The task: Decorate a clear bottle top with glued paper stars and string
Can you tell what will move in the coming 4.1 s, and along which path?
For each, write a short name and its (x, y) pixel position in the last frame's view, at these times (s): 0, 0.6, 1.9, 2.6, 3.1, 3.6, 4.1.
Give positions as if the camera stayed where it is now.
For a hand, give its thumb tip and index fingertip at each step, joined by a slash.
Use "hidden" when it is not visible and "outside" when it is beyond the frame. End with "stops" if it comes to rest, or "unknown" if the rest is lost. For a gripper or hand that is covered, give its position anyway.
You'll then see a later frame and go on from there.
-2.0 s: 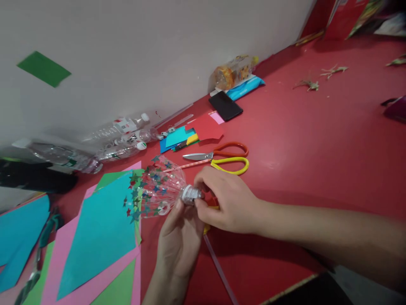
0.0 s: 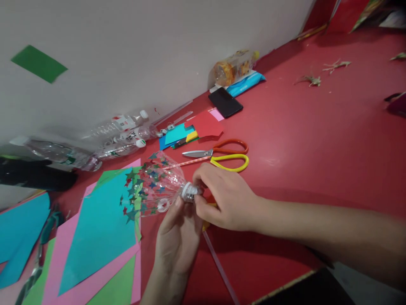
clear fringed bottle top with paper stars: (163, 186) (130, 168) (105, 126) (104, 122) stops
left hand: (184, 197)/(185, 186) (166, 183)/(161, 172) (155, 144)/(156, 131) stops
right hand: (201, 196)/(200, 192) (181, 179)/(178, 174) (163, 140)/(163, 136) (164, 139)/(162, 137) (166, 139)/(165, 136) stops

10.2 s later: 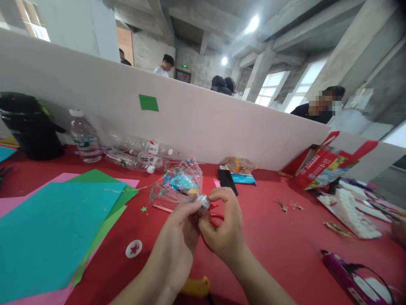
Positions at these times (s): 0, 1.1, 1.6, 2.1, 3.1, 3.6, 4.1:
left hand: (200, 202)/(203, 202) (199, 197)/(201, 196) (199, 196)/(206, 195) (202, 197)/(204, 198) (201, 198)/(210, 197) (202, 198)/(211, 197) (200, 198)/(207, 197)
right hand: (209, 208)/(209, 203) (209, 207)/(210, 197) (209, 207)/(210, 195) (210, 208)/(211, 193) stops

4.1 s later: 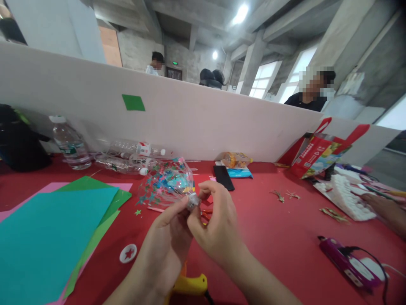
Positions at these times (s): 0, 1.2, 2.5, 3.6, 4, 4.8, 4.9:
clear fringed bottle top with paper stars: (171, 186) (170, 187) (179, 185) (172, 173) (184, 168) (176, 164) (172, 164)
left hand: (190, 197)/(196, 196) (191, 199)/(198, 197) (192, 203)/(200, 201) (197, 201)/(192, 196) (199, 199)/(192, 187) (189, 188)/(190, 185) (180, 188)/(188, 185)
right hand: (200, 206)/(199, 189) (200, 206)/(198, 191) (206, 220)/(201, 203) (203, 212)/(205, 195) (206, 206)/(212, 189) (201, 200)/(208, 188) (201, 202)/(205, 198)

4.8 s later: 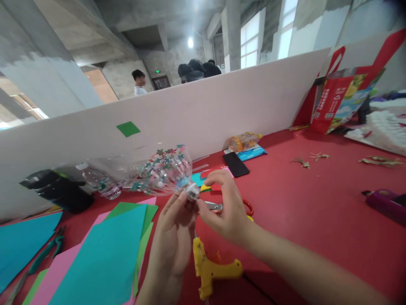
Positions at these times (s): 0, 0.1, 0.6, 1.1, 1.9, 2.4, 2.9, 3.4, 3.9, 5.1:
clear fringed bottle top with paper stars: (169, 174) (165, 176) (165, 184) (169, 185) (168, 186) (167, 188) (167, 187) (166, 188) (168, 187) (172, 186)
left hand: (189, 190)/(189, 188) (183, 193)/(187, 189) (182, 200)/(188, 190) (187, 200)/(192, 192) (185, 202)/(190, 193) (185, 200)/(192, 191) (185, 201)/(192, 193) (183, 204)/(190, 194) (184, 203)/(190, 195) (186, 203)/(192, 195)
right hand: (203, 198)/(204, 186) (202, 200)/(202, 196) (201, 200)/(197, 195) (203, 200)/(202, 201) (205, 199)/(203, 202) (205, 198)/(204, 203) (204, 199)/(202, 200) (202, 200)/(202, 201) (204, 199)/(204, 204) (206, 202)/(199, 191)

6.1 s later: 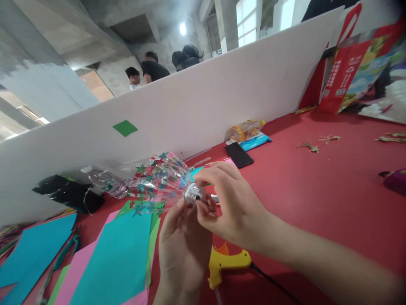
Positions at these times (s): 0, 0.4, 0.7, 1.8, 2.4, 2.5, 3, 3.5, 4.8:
clear fringed bottle top with paper stars: (164, 181) (162, 186) (162, 186) (170, 198) (167, 191) (162, 188) (168, 187) (165, 191) (165, 189)
left hand: (188, 199)/(193, 195) (188, 199)/(193, 194) (188, 198)/(193, 195) (199, 208)/(190, 197) (187, 198)/(184, 190) (183, 192)/(182, 187) (192, 191)/(192, 190) (193, 194)/(194, 191) (192, 197)/(194, 192)
right hand: (204, 197)/(194, 188) (203, 200)/(190, 190) (203, 200)/(189, 192) (207, 210)/(204, 198) (202, 201)/(197, 189) (198, 195)/(194, 184) (202, 195)/(192, 183) (201, 199)/(189, 187) (199, 201)/(191, 193)

